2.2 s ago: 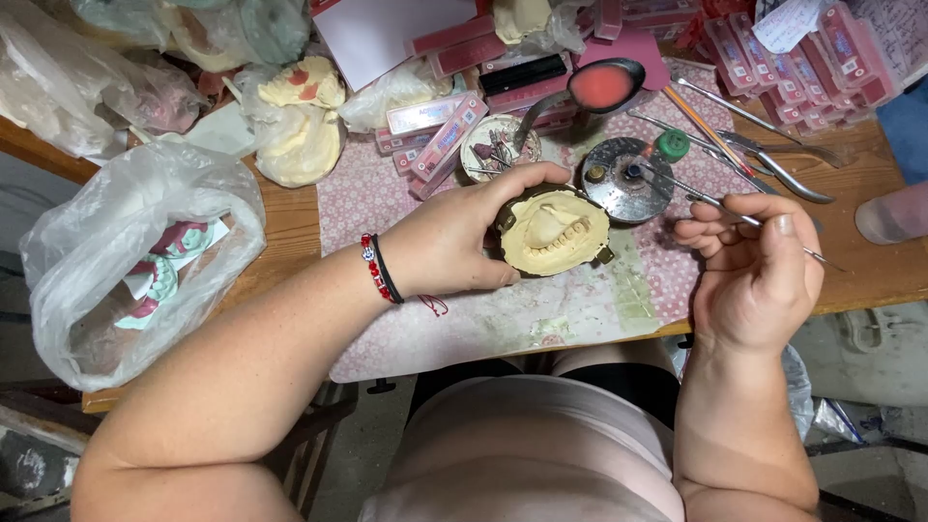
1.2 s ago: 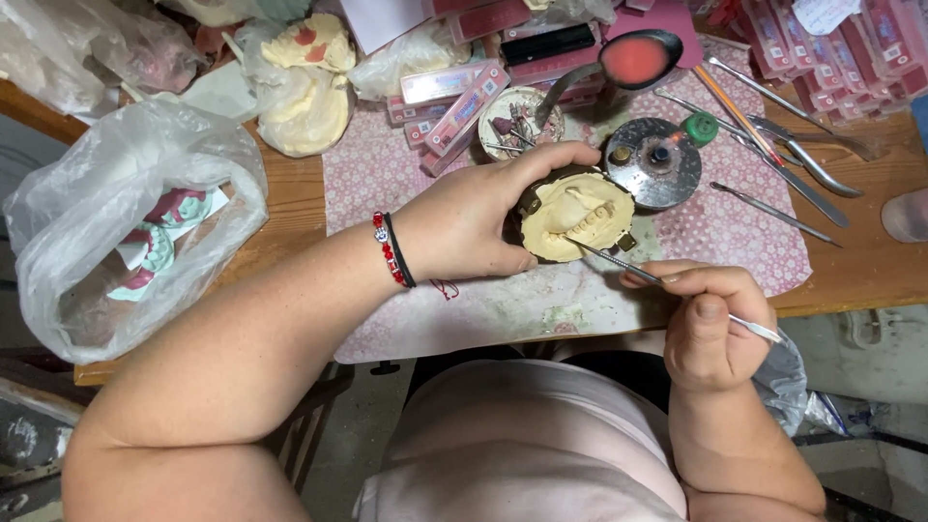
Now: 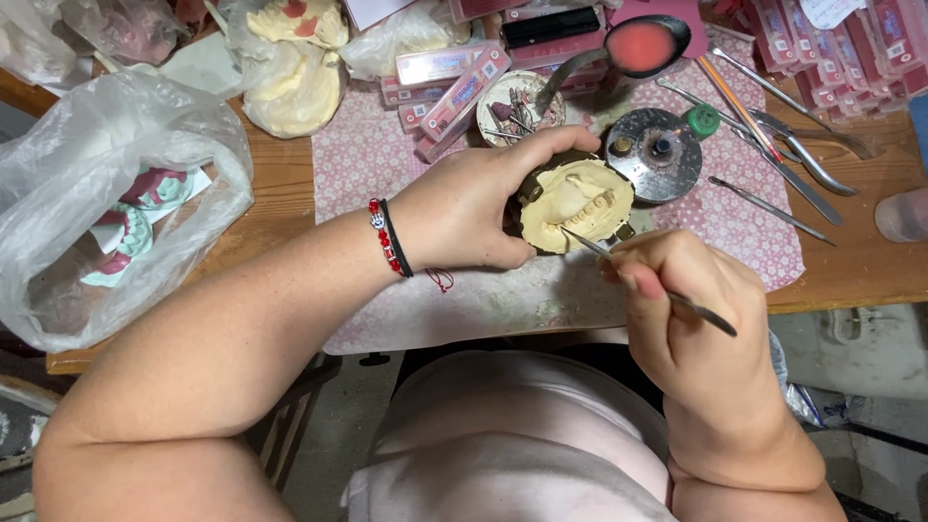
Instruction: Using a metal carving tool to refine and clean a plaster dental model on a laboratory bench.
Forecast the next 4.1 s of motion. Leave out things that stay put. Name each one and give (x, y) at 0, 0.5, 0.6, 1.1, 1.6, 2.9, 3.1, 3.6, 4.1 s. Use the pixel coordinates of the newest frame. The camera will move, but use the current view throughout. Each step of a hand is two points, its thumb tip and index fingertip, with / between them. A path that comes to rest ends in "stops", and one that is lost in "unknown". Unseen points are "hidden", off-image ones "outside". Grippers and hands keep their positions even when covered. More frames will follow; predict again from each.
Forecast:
double-ended metal carving tool: (647, 280) (659, 251) (657, 260) (660, 264) (674, 254) (677, 274) (677, 273) (675, 268) (654, 310)
right hand: (638, 269)/(622, 281) (648, 220)/(622, 246) (641, 241)/(608, 239) (650, 258)/(609, 252) (660, 234)/(621, 233) (688, 269)/(663, 262) (687, 265)/(660, 260) (680, 263)/(660, 256) (660, 321)/(634, 301)

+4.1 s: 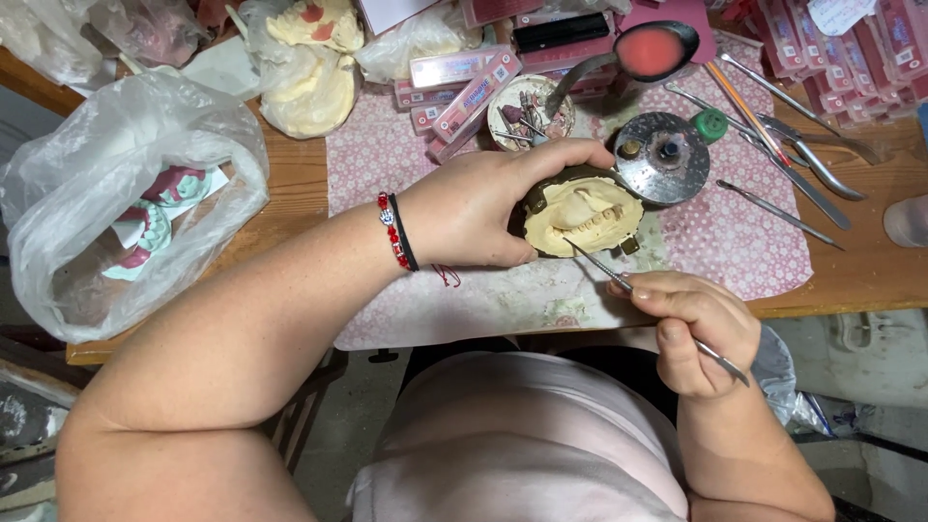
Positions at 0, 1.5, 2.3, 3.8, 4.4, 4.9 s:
double-ended metal carving tool: (660, 310) (671, 294) (697, 309) (801, 188) (794, 185) (794, 186)
left hand: (528, 247)/(607, 163) (527, 247)/(608, 164) (526, 246)/(608, 166) (528, 260)/(584, 166) (532, 255)/(602, 160) (536, 248)/(607, 158)
right hand: (666, 321)/(640, 302) (683, 300)/(655, 283) (717, 315)/(683, 302) (857, 180)/(822, 186) (852, 180)/(799, 180) (846, 180)/(799, 178)

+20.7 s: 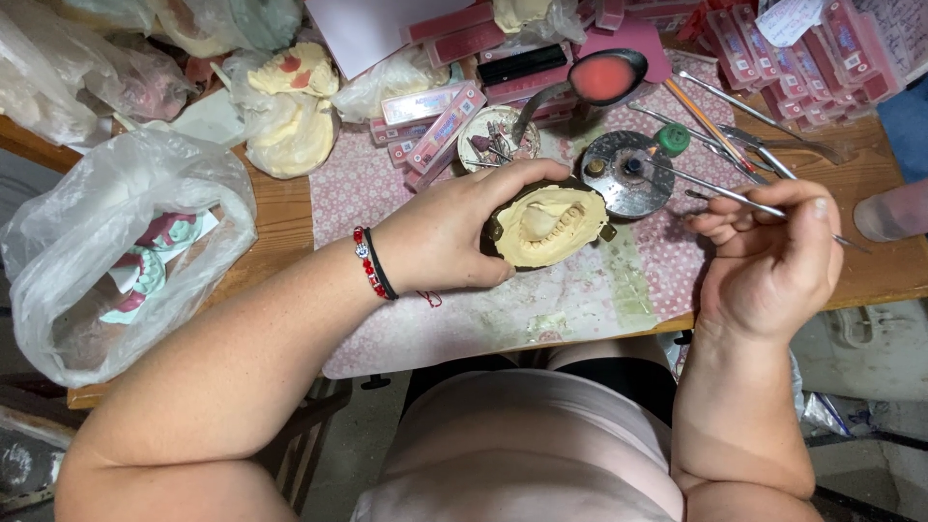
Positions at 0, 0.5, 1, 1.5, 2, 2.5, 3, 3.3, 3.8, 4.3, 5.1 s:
double-ended metal carving tool: (748, 202) (643, 290) (642, 287) (642, 286) (637, 281) (623, 266) (616, 277) (611, 282) (623, 231) (641, 237) (640, 294)
right hand: (809, 203)/(760, 199) (669, 297)/(649, 287) (669, 292)/(648, 283) (669, 292)/(647, 285) (642, 274)/(627, 289) (605, 242)/(601, 267) (588, 264)/(570, 284) (591, 274)/(568, 272) (596, 220)/(574, 240) (620, 213)/(604, 266) (634, 289)/(601, 276)

